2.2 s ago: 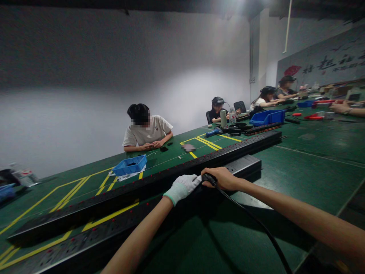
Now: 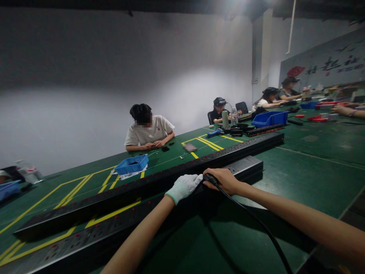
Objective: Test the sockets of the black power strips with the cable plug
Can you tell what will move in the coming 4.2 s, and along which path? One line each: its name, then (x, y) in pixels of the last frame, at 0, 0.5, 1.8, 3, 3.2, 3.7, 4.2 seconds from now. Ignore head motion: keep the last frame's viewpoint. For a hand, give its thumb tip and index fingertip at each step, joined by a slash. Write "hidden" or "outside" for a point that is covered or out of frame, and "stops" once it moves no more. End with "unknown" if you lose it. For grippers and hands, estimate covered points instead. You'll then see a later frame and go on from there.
black cable plug: (211, 179) (211, 179) (211, 178) (195, 177) (198, 176) (196, 185) (197, 185)
left hand: (195, 183)/(201, 176) (196, 183)/(202, 178) (195, 183)/(200, 179) (188, 183)/(188, 179) (189, 182)/(189, 179) (187, 183)/(192, 178) (187, 183)/(192, 178)
right hand: (206, 182)/(205, 176) (206, 181)/(204, 177) (205, 181)/(205, 177) (188, 181)/(190, 175) (191, 181)/(193, 175) (194, 187)/(195, 184) (195, 188)/(193, 182)

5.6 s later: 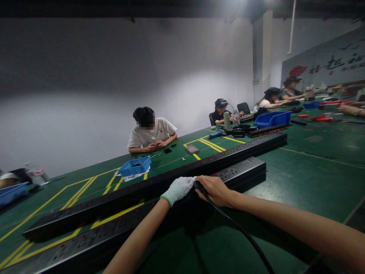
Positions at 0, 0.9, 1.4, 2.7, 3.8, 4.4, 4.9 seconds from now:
black cable plug: (199, 186) (199, 186) (199, 186) (237, 163) stops
long black power strip: (138, 220) (138, 220) (138, 220) (190, 193) (184, 197) (189, 194) (189, 194)
left hand: (190, 185)/(194, 180) (190, 185)/(194, 180) (190, 185)/(195, 180) (185, 194)/(180, 184) (180, 218)/(182, 197) (221, 173)/(224, 169) (219, 176)/(221, 171)
right hand: (198, 190)/(196, 183) (198, 189)/(196, 183) (197, 190)/(197, 184) (230, 165)/(232, 163) stops

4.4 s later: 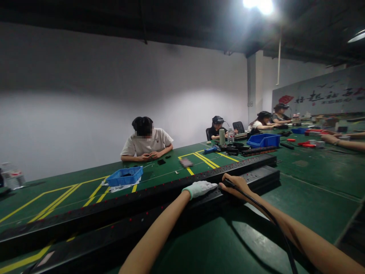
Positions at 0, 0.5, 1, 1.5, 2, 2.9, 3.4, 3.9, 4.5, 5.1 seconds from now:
black cable plug: (229, 183) (228, 183) (227, 182) (228, 180) (219, 183) (215, 183) (218, 187) stops
right hand: (222, 183)/(224, 182) (221, 183)/(224, 182) (221, 184)/(224, 182) (221, 179)/(224, 182) (214, 180)/(216, 180) (209, 184)/(212, 184) (211, 187)/(214, 186) stops

